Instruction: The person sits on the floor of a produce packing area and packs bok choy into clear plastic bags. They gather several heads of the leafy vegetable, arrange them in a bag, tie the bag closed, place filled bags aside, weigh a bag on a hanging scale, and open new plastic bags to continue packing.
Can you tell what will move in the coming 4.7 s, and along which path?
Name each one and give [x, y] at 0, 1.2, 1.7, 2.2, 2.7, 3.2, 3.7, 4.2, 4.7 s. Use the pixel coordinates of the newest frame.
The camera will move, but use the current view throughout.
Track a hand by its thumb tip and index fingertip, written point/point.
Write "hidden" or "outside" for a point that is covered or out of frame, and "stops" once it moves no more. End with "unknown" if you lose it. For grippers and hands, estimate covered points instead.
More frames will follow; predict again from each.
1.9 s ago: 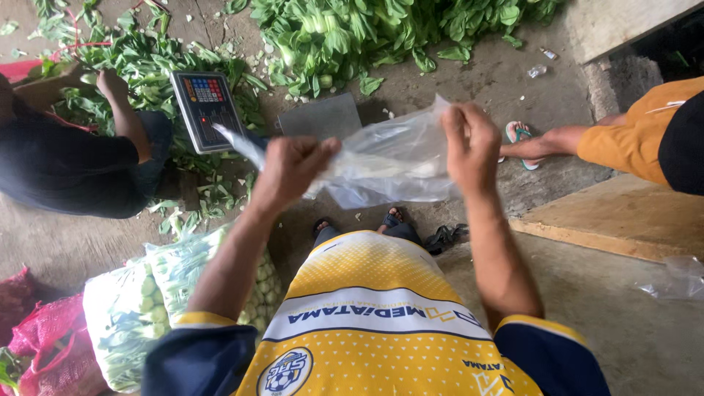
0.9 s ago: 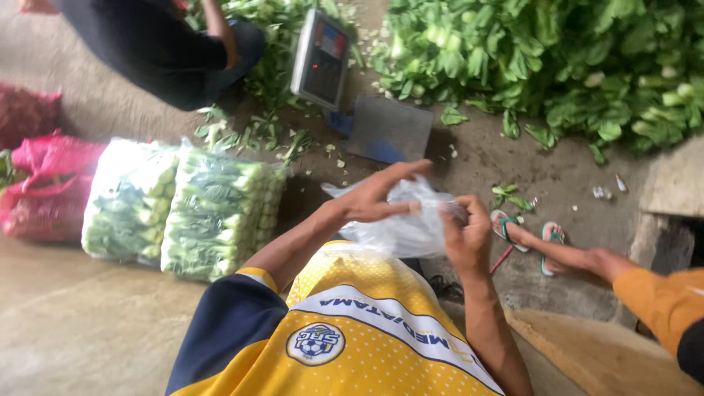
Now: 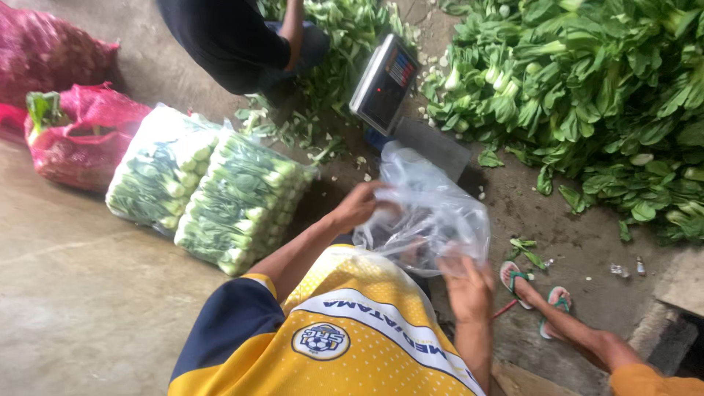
clear plastic bag: [427, 215] [498, 233] [594, 115] [482, 222] [507, 227] [529, 212] [526, 213] [652, 189] [487, 222]
left hand: [382, 204]/[392, 188] [446, 157]/[452, 150] [451, 183]/[462, 169] [438, 171]/[443, 170] [432, 165]/[434, 158] [469, 127]/[477, 118] [475, 164]/[475, 162] [536, 110]/[558, 81] [440, 175]/[444, 172]
right hand: [459, 271]/[465, 262] [568, 288]/[579, 279] [554, 286]/[570, 278] [525, 267]/[526, 257] [561, 289]/[565, 290] [611, 288]/[611, 290] [568, 268]/[577, 264] outside [528, 275]/[538, 269]

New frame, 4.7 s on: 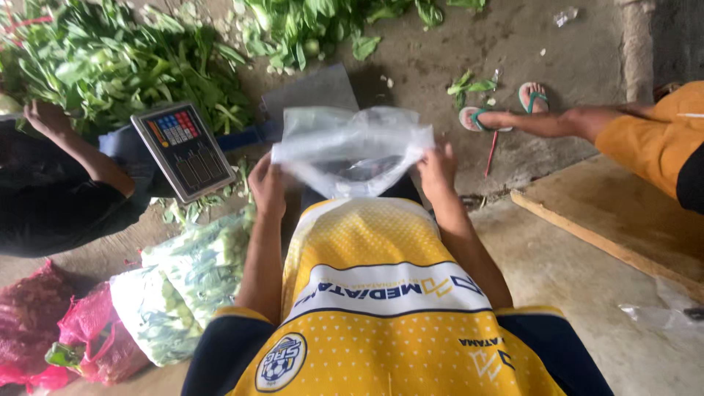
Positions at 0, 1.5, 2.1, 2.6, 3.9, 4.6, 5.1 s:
clear plastic bag: [352, 148] [357, 118] [387, 127] [334, 155] outside outside outside
left hand: [275, 156]/[278, 146] [286, 139]/[286, 134] [266, 134]/[266, 118] [231, 122]/[239, 115] [421, 62]/[404, 45] outside [393, 35]/[380, 27]
right hand: [426, 152]/[431, 138] [437, 119]/[441, 103] [489, 120]/[497, 110] [461, 108]/[460, 102] outside outside [442, 42]/[423, 26]

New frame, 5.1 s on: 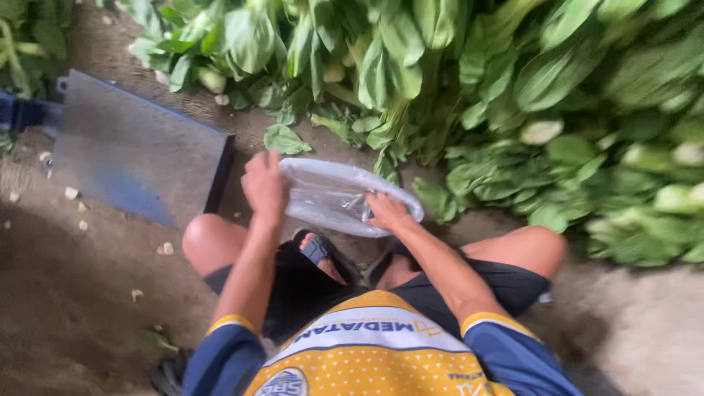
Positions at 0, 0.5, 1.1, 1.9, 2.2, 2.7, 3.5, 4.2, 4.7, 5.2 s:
clear plastic bag: [343, 198] [351, 206] [352, 221] [367, 222] stops
bunch of bok choy: hidden hidden hidden [572, 236] [432, 248] [362, 245] [512, 250] [405, 242] [345, 226] [361, 188]
left hand: [298, 170]/[287, 146] [324, 232]/[330, 179] [331, 221]/[327, 199] [481, 254]/[492, 208] [449, 261]/[442, 218] [376, 252]/[354, 217] [519, 277]/[505, 207] [405, 251]/[387, 197] [354, 233]/[325, 194] [386, 213]/[342, 161]
right hand: [362, 223]/[360, 185] [377, 193]/[377, 181] [618, 140]/[620, 129] [565, 260]/[591, 228] [670, 164]/outside outside [539, 268]/[555, 203] [513, 132]/[565, 106] [526, 121]/[580, 92] unknown

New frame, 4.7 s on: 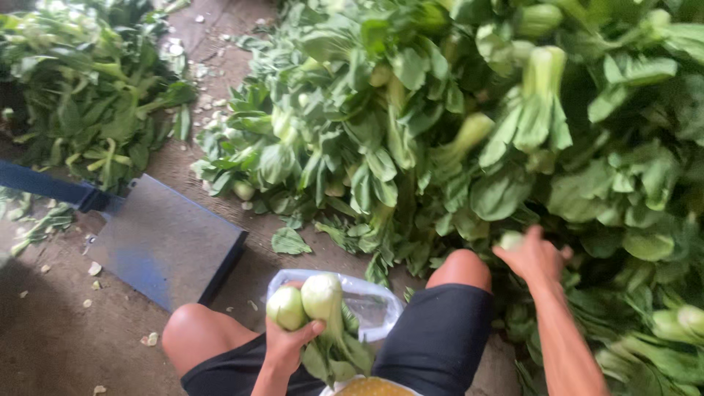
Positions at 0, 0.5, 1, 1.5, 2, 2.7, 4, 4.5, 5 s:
clear plastic bag: [357, 304] [357, 304] [357, 304] [357, 304] [333, 297] [319, 291] [330, 297] [331, 301] [332, 303]
bunch of bok choy: [317, 319] [331, 275] [322, 289] [361, 305] [304, 297] [308, 303] [316, 283] [325, 295] [327, 301]
left hand: [323, 325]/[305, 287] [348, 299]/[316, 250] [301, 296]/[291, 264] [314, 307]/[315, 281] [293, 285]/[290, 281] [285, 276]/[282, 263] [288, 325]/[284, 311] [295, 321]/[304, 295] [318, 336]/[321, 283]

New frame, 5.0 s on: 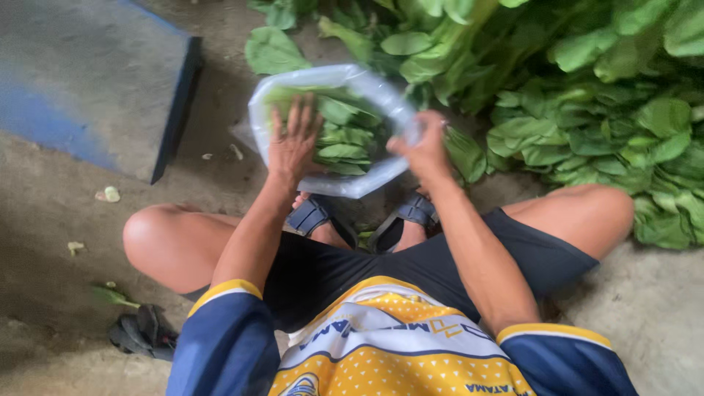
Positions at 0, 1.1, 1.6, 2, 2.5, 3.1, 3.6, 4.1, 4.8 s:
clear plastic bag: [333, 130] [347, 153] [332, 127] stops
bunch of bok choy: [330, 132] [342, 150] [349, 138] stops
bunch of bok choy: hidden hidden [601, 219] [523, 215] [359, 221] [563, 232] [378, 208] [312, 194] [386, 172]
left hand: [324, 175]/[323, 110] [368, 158]/[365, 122] [561, 196]/[570, 155] [557, 241]/[531, 96] [369, 206]/[342, 138] [541, 241]/[534, 138] [398, 210]/[365, 156] [330, 193]/[301, 152] [392, 180]/[352, 135]
right hand: [411, 136]/[430, 108] [557, 130]/[555, 96] [584, 237]/[582, 213] [612, 139]/[618, 126] [490, 147]/[503, 122] [603, 269]/outside [454, 188]/[485, 125] [502, 78]/[551, 37] [393, 195]/[449, 117]

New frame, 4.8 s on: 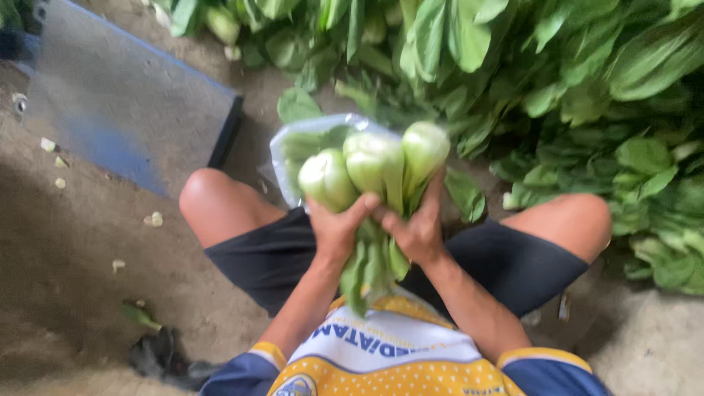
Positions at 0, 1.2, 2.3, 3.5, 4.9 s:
clear plastic bag: [313, 154] [350, 172] [382, 168] [309, 182] [330, 179]
bunch of bok choy: [374, 192] [383, 182] [411, 180] [319, 166] [353, 161]
left hand: [378, 199]/[349, 165] [377, 203]/[378, 149] [432, 170]/[437, 147] [358, 187]/[367, 175] [390, 172]/[383, 148]
right hand: [378, 210]/[424, 151] [421, 149]/[423, 150] [447, 170]/[449, 175] [395, 166]/[386, 169] [383, 143]/[387, 143]

